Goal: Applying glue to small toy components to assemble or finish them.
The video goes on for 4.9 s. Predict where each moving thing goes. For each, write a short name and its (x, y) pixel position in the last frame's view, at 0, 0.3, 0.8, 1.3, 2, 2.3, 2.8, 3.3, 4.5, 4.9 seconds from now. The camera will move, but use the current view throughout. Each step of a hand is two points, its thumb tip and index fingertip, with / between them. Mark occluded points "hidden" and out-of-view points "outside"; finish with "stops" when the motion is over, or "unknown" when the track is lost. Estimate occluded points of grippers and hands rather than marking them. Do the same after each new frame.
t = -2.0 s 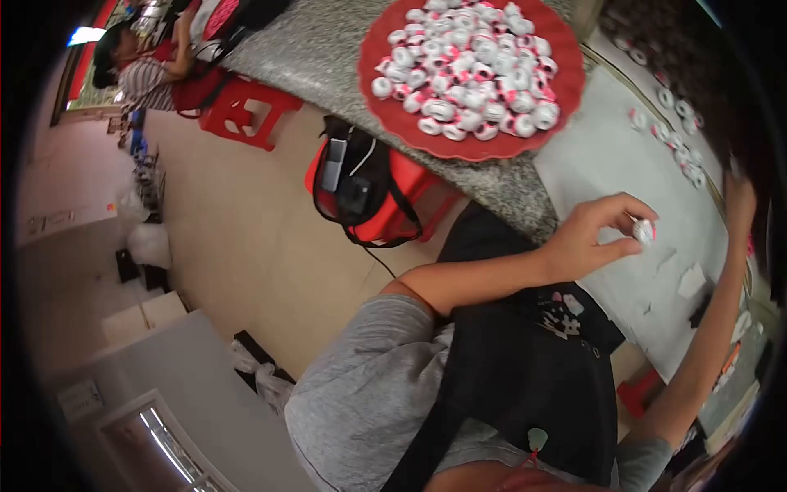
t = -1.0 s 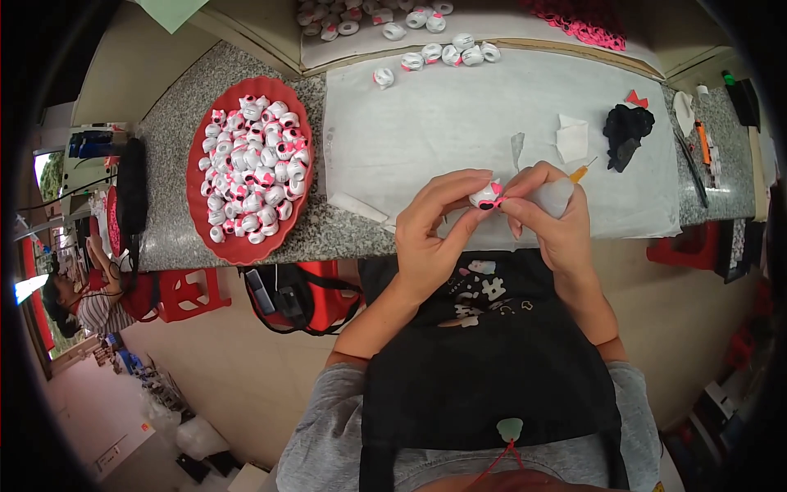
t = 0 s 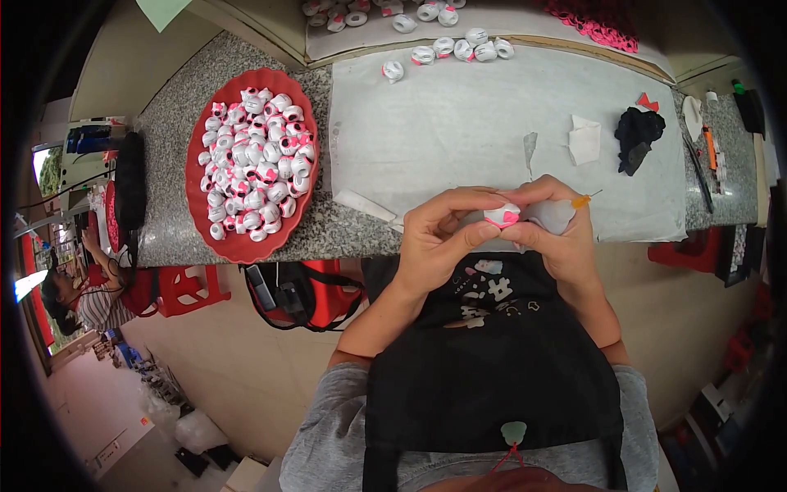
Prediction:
white cat toy head: (502, 214) (501, 208) (494, 203) (478, 180) (488, 193) (492, 195) (510, 205) (510, 204) (495, 192) (491, 191)
glue bottle with orange needle tip: (552, 214) (551, 214) (546, 208) (602, 159) (594, 222) (563, 235) (559, 213) (563, 220) (594, 224) (536, 256)
folded white tissue: (584, 140) (584, 140) (584, 140) (585, 137) (539, 190) (513, 200) (585, 148) (585, 148) (539, 184) (493, 199)
pink toy sunglasses: (502, 225) (498, 219) (493, 214) (484, 190) (492, 204) (492, 206) (511, 217) (507, 215) (498, 201) (493, 201)
left hand: (492, 233)/(498, 203) (489, 227)/(491, 192) (485, 222)/(487, 188) (472, 197)/(472, 165) (482, 209)/(480, 178) (483, 211)/(482, 181) (498, 223)/(499, 191) (507, 222)/(503, 187) (496, 210)/(493, 170) (490, 215)/(487, 175)
right hand: (504, 235)/(510, 202) (505, 226)/(504, 195) (501, 220)/(501, 190) (595, 155)/(597, 141) (542, 205)/(547, 195) (532, 204)/(535, 195) (519, 222)/(509, 187) (523, 219)/(510, 186) (553, 202)/(558, 184) (522, 223)/(517, 199)

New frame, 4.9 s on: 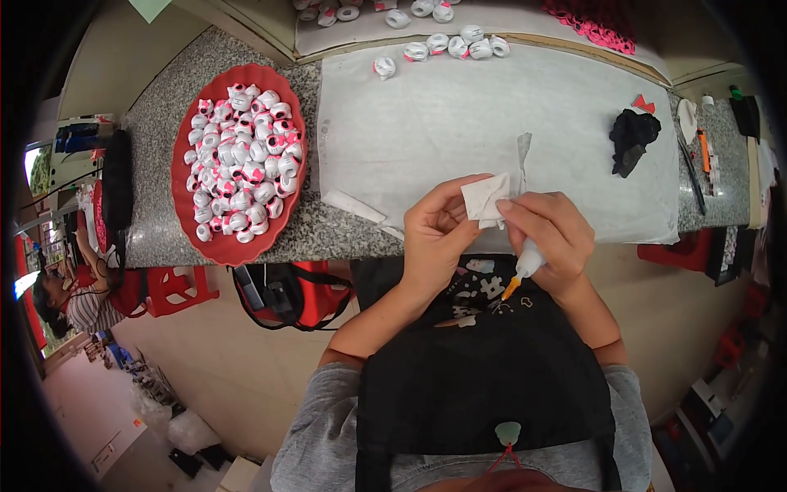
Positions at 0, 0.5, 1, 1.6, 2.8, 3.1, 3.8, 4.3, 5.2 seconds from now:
white cat toy head: (484, 192) (479, 191) (333, 186) (246, 192) hidden hidden hidden hidden hidden
white cat toy head: (499, 47) (499, 47) (499, 47) (499, 47) (466, 108) (452, 132) (461, 182) (469, 189) (474, 191)
glue bottle with orange needle tip: (530, 258) (615, 180) (699, 285) (656, 434) (612, 220) (617, 184) (601, 231) (579, 256) (578, 263)
folded white tissue: (487, 200) (552, 162) stops
left hand: (484, 216)/(481, 175) (485, 206)/(480, 169) (345, 193)/(327, 171) (250, 202)/(236, 180) (513, 72)/(521, 61) (460, 153)/(452, 112) (464, 203)/(450, 159) (473, 212)/(454, 167) (477, 214)/(462, 168)
right hand: (515, 225)/(512, 201) (595, 169)/(597, 142) (685, 298)/(700, 250) (650, 458)/(675, 479) (605, 238)/(601, 182) (608, 205)/(622, 171) (583, 259)/(620, 205) (535, 287)/(597, 242) (541, 286)/(596, 248)

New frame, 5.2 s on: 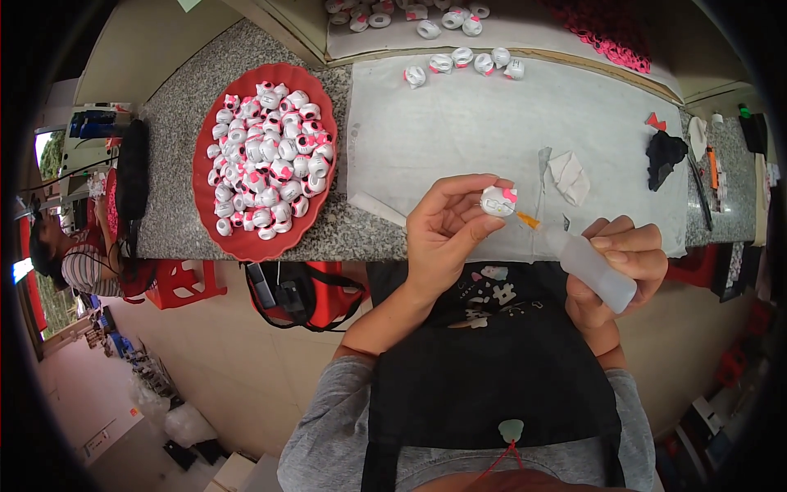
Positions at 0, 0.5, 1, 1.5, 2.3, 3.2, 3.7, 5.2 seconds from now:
white cat toy head: (498, 200) (498, 204) (500, 194) (449, 177) (466, 177) (491, 189) (500, 199) (509, 214)
glue bottle with orange needle tip: (594, 271) (590, 272) (594, 263) (622, 65) (588, 27) (585, 203) (566, 208) (554, 222)
pink toy sunglasses: hidden hidden hidden hidden hidden (526, 207) (503, 209) (506, 223)
left hand: (499, 223)/(487, 178) (502, 225)/(494, 186) (500, 217)/(492, 178) (452, 196)/(432, 154) (468, 195)/(453, 156) (492, 209)/(480, 169) (495, 215)/(494, 185) (496, 230)/(500, 200)
right hand: (560, 292)/(611, 257) (555, 293)/(606, 257) (560, 281)/(608, 248) (601, 68)/(604, 55) (581, 35)/(592, 31) (539, 210)/(548, 200) (520, 212)/(527, 204) (512, 229)/(508, 199)

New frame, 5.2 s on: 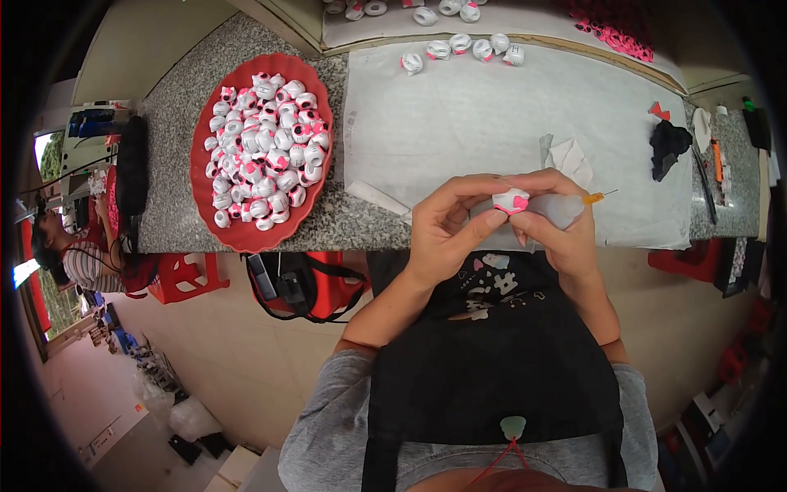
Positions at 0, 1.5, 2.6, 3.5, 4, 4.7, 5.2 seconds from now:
white cat toy head: (412, 63) (412, 63) (491, 177) (485, 178) (492, 183) (481, 173) (465, 165)
glue bottle with orange needle tip: (557, 209) (564, 182) (602, 260) (584, 264) (580, 267) (591, 246) (607, 31)
left hand: (498, 218)/(501, 187) (342, 135)/(319, 109) (490, 198)/(478, 152) (483, 201)/(469, 152) (492, 206)/(480, 158) (480, 195)/(473, 153) (464, 187)/(449, 144)
right hand: (514, 216)/(509, 185) (537, 199)/(545, 136) (563, 276)/(618, 246) (547, 278)/(599, 256) (544, 282)/(596, 256) (558, 253)/(607, 231) (595, 40)/(602, 28)

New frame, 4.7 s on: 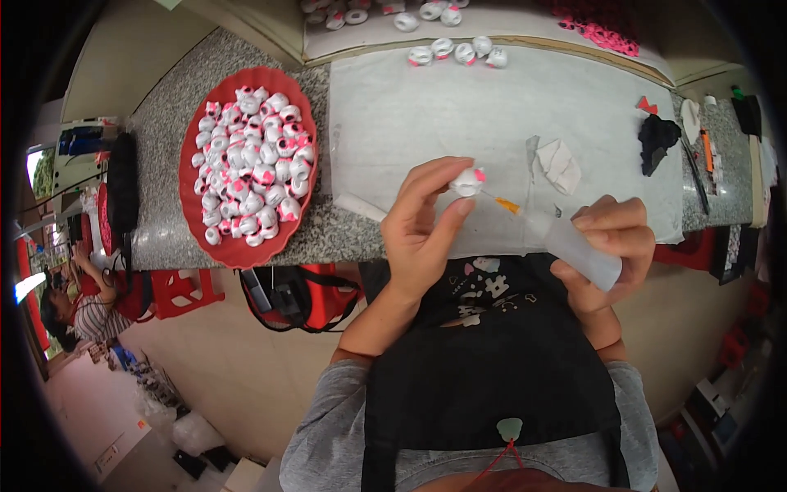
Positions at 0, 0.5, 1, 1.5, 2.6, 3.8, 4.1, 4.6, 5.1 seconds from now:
white cat toy head: (467, 182) (455, 175) (458, 169) (470, 188) (507, 202) (494, 218) (394, 179) hidden hidden
glue bottle with orange needle tip: (580, 252) (590, 28) (590, 146) (539, 187) (554, 193) (546, 208) (534, 190) (567, 165) (527, 128)
pink toy sunglasses: hidden hidden (539, 143) (476, 196) (521, 201) (508, 219) hidden hidden hidden
left hand: (468, 204)/(458, 163) (451, 197)/(433, 155) (460, 191)/(446, 150) (466, 204)/(461, 169) (493, 213)/(502, 187) (491, 231)/(493, 201) (398, 187)/(383, 170) (297, 168)/(284, 145) (222, 188)/(199, 163)
right hand: (547, 260)/(596, 237) (579, 37)/(586, 25) (557, 141)/(558, 134) (493, 199)/(500, 191) (511, 205)/(514, 177) (509, 221)/(506, 192) (498, 196)/(490, 156) (534, 166)/(525, 138) (486, 124)/(496, 105)

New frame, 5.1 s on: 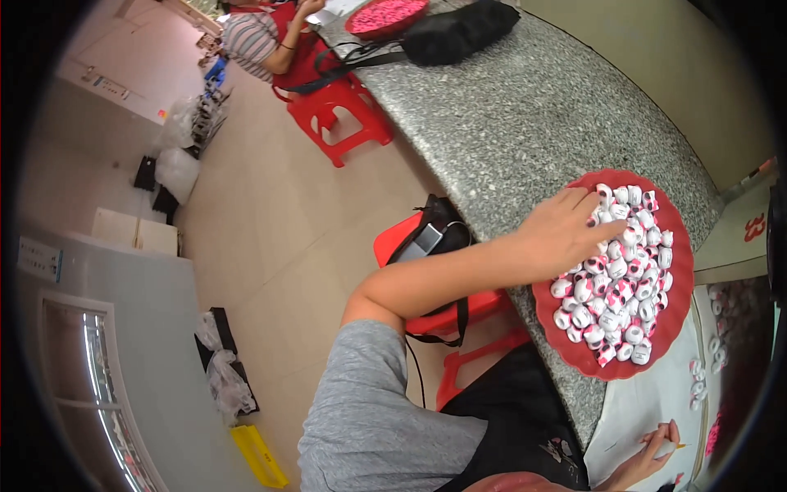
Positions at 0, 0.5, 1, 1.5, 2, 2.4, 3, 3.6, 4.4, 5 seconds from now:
white cat toy head: (695, 367) (695, 367) (695, 367) (667, 420) (640, 466) (637, 465) (638, 462) (636, 464) (635, 462) (645, 429)
glue bottle with orange needle tip: (664, 450) (659, 449) (650, 468) outside outside outside outside outside outside (664, 485)
left hand: (601, 257)/(626, 228) (593, 459)/(625, 449) (671, 404)/(688, 395) (664, 427)/(678, 418) (632, 478)/(653, 455) (630, 477)/(650, 451) (630, 474)/(650, 449) (626, 476)/(648, 453) (623, 473)/(646, 459) (636, 441)/(655, 420)
right hand: (664, 429)/(671, 423) (659, 429)/(670, 424) (643, 467)/(659, 462) outside outside outside outside outside outside (661, 481)/(671, 480)

